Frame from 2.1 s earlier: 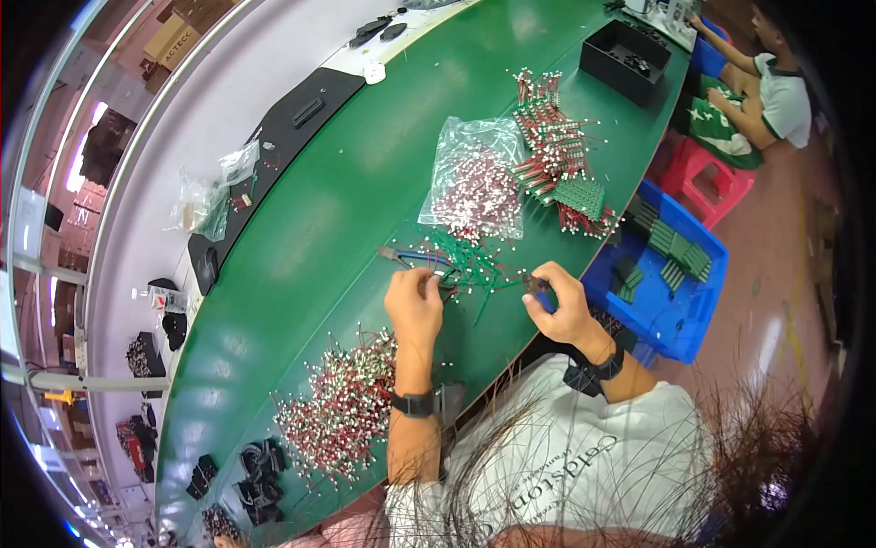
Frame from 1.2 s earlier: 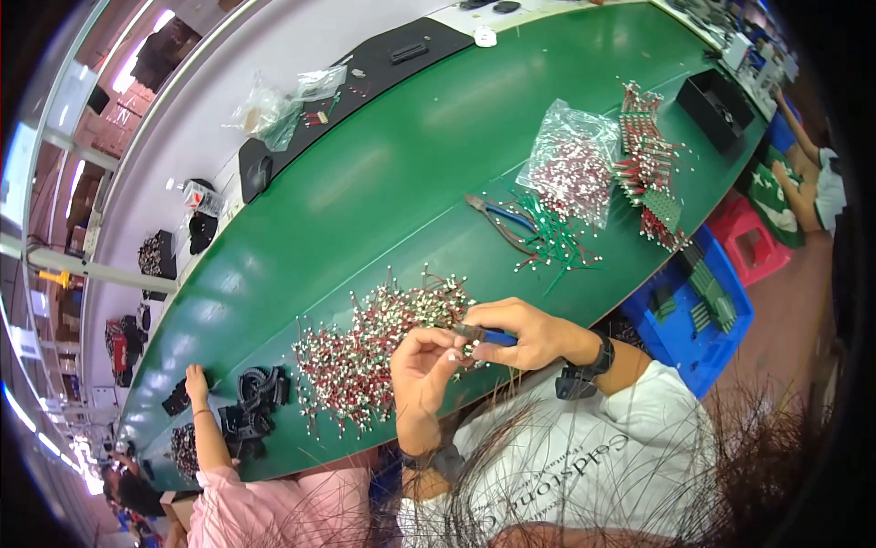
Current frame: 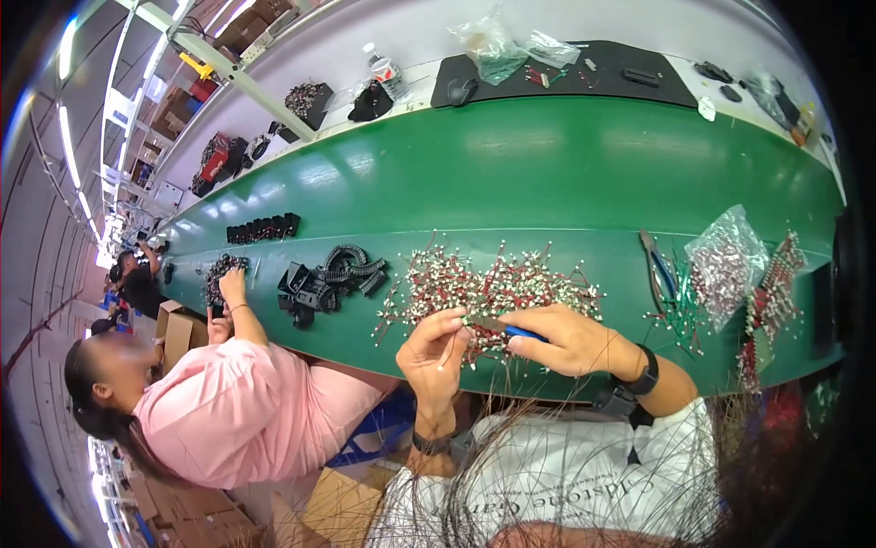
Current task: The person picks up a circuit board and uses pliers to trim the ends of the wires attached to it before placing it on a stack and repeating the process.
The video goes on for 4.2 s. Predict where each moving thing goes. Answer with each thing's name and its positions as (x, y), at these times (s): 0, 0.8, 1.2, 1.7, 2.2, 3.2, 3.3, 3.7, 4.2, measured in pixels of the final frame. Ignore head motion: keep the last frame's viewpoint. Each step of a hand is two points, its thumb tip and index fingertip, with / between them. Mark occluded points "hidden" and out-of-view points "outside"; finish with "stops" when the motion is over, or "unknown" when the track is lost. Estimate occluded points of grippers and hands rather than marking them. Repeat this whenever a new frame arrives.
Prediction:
blue-handled cutting pliers: (512, 330) (519, 333) (509, 341) (518, 319) (601, 338) (766, 347) (766, 347) (782, 334) (790, 323)
green circuit board panel with red wires: hidden hidden hidden hidden hidden (758, 347) (758, 347) (754, 325) (762, 311)
left hand: (465, 328)/(457, 319) (474, 330)/(467, 324) (471, 336)/(460, 333) (453, 322)/(451, 315) (470, 309)/(453, 288) (509, 322)/(509, 323) (512, 324)/(512, 326) (510, 330)/(509, 336) (514, 336)/(516, 348)
right hand: (516, 343)/(503, 327) (520, 341)/(515, 336) (517, 346)/(526, 359) (522, 336)/(516, 330) (597, 351)/(603, 321) (741, 363)/(767, 345) (742, 364)/(767, 345) (758, 347)/(774, 338) (772, 328)/(783, 327)

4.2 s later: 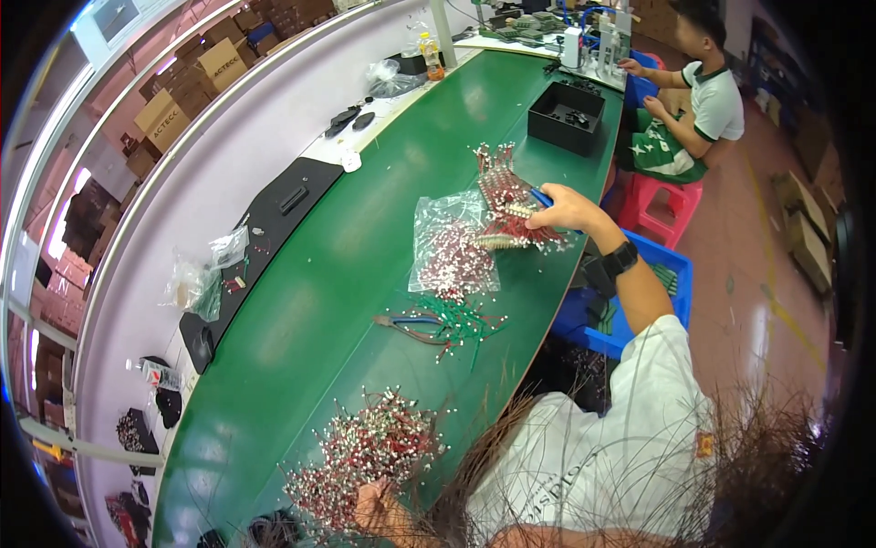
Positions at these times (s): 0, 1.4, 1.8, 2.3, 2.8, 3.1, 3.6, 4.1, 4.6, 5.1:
blue-handled cutting pliers: (539, 197) (527, 195) (536, 225) (392, 393) (372, 418) (383, 412) (389, 393) (389, 394) (388, 413) (371, 408)
green circuit board panel with red wires: (506, 234) (488, 214) (512, 248) (399, 417) (385, 433) (392, 434) (392, 432) (399, 444) (402, 458) (412, 469)
left hand: (376, 481)/(389, 483) (394, 479)/(399, 477) (403, 473)/(404, 468) (426, 452)/(354, 419) (369, 467)/(355, 438) (360, 466)/(368, 446) (366, 464)/(368, 449) (355, 464)/(372, 444) (354, 472)/(382, 440) (357, 476)/(383, 449)
right hand: (529, 225)/(541, 205) (520, 213)/(515, 206) (534, 241)/(501, 232) (407, 383)/(382, 400) (392, 394)/(370, 417) (381, 398)/(375, 422) (388, 388)/(376, 408) (391, 411)/(385, 415) (389, 431)/(390, 432) (377, 436)/(372, 431)

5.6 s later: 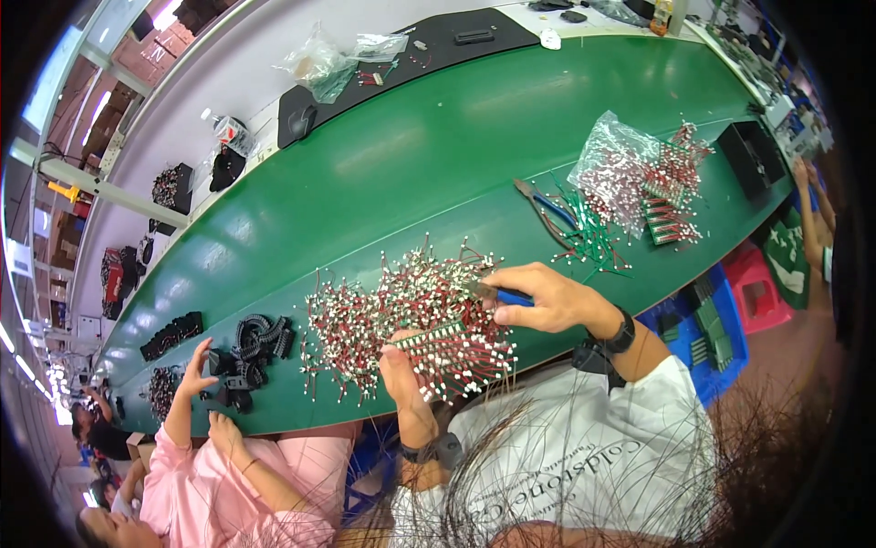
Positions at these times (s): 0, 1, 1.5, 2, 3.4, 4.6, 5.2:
blue-handled cutting pliers: (504, 296) (489, 334) (488, 332) (484, 315) (479, 321) stops
green circuit board panel with red wires: (442, 355) (426, 366) (425, 365) (429, 340) (418, 346) (408, 341) (409, 339)
left hand: (379, 343)/(420, 332) (358, 384)/(403, 353) (365, 379)/(400, 353) (381, 366)/(402, 335) (362, 366)/(389, 334) (354, 360)/(372, 322) (358, 371)/(373, 328)
right hand: (494, 318)/(485, 294) (490, 352)/(475, 316) (491, 348)/(480, 315) (490, 320)/(479, 289) (487, 335)/(477, 306) (483, 331)/(471, 301) (473, 326)/(464, 291)

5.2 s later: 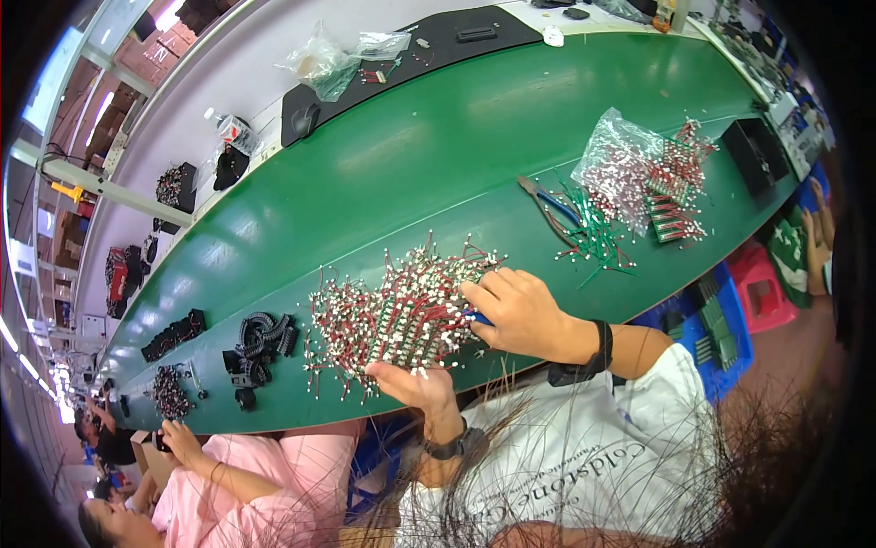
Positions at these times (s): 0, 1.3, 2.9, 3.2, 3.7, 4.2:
blue-handled cutting pliers: (478, 318) (493, 311) (563, 261) (594, 264) (577, 284) (549, 268)
green circuit board panel with red wires: (412, 337) (413, 337) (411, 275) (496, 212) (503, 220) (503, 220)
narrow circuit board strip with red wires: hidden hidden (525, 216) (571, 219) (527, 265) (460, 284)
left hand: (360, 369)/(376, 327) (361, 336)/(379, 313) (360, 285)/(385, 261) (466, 206)/(484, 203) (500, 267)/(497, 237) (417, 291)/(424, 284)
right hand: (476, 325)/(468, 289) (492, 330)/(481, 313) (549, 268)/(549, 248) (585, 268)/(579, 250) (570, 292)/(564, 269) (535, 298)/(524, 267)

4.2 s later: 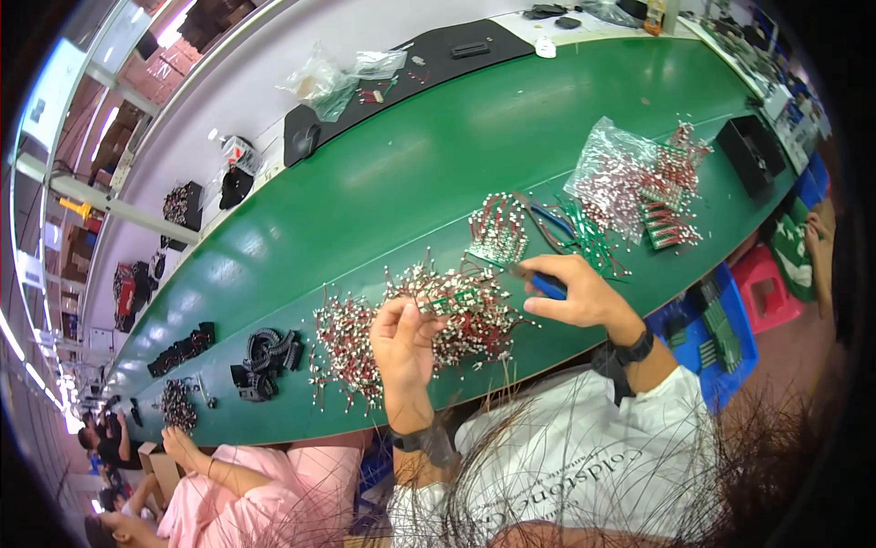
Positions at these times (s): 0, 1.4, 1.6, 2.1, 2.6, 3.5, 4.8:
blue-handled cutting pliers: (539, 281) (467, 341) (465, 345) (465, 352) (470, 307) (463, 340) (466, 344)
narrow circuit board strip with red wires: (453, 300) (428, 350) (427, 353) (425, 361) (409, 359) (427, 364) (422, 359)
left hand: (412, 308)/(419, 300) (412, 344)/(420, 338) (416, 349)/(420, 342) (413, 352)/(419, 349) (398, 354)/(399, 349) (410, 351)/(418, 356) (404, 346)/(412, 349)
right hand: (527, 310)/(515, 281) (467, 352)/(460, 328) (465, 360)/(457, 335) (464, 367)/(453, 353) (468, 320)/(474, 294) (464, 357)/(460, 337) (468, 361)/(463, 337)

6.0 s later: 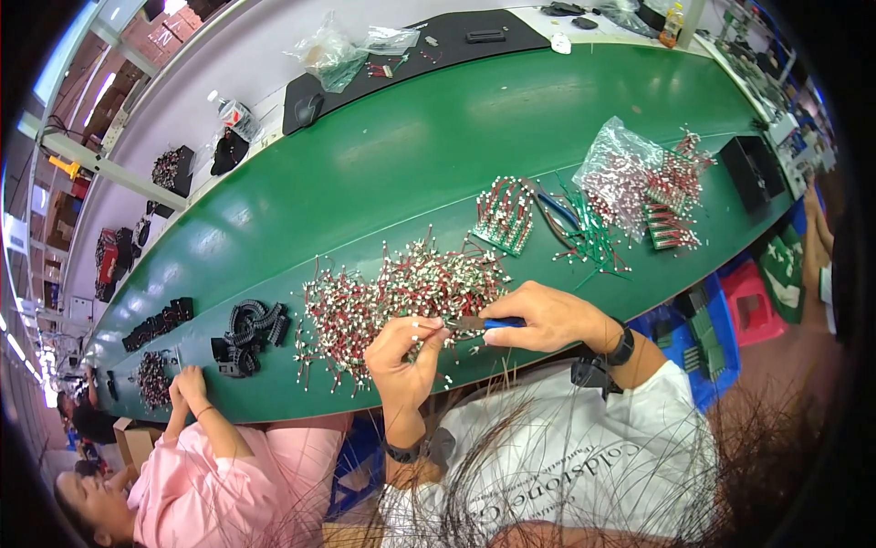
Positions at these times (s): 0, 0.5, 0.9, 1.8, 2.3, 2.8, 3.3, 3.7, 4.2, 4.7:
blue-handled cutting pliers: (491, 323) (493, 329) (494, 329) (465, 326) (466, 332) (473, 329) (478, 331) (472, 320) (471, 328) (472, 332)
narrow circuit board strip with red wires: (428, 333) (428, 338) (396, 350) (400, 332) (410, 331) (410, 330) (410, 339) (401, 320) (408, 321) (414, 327)
left hand: (442, 330)/(436, 327) (444, 334)/(436, 332) (418, 347)/(410, 339) (389, 321)/(409, 290) (399, 319)/(424, 292) (409, 332)/(407, 323) (407, 337)/(411, 334) (401, 323)/(402, 320) (410, 326)/(411, 321) (413, 329)/(415, 327)
right hand: (491, 340)/(487, 328) (494, 346)/(485, 332) (496, 347)/(489, 342) (465, 343)/(462, 320) (469, 347)/(466, 328) (473, 341)/(481, 328) (479, 343)/(486, 347) (473, 333)/(472, 310) (474, 346)/(470, 320) (474, 349)/(466, 329)

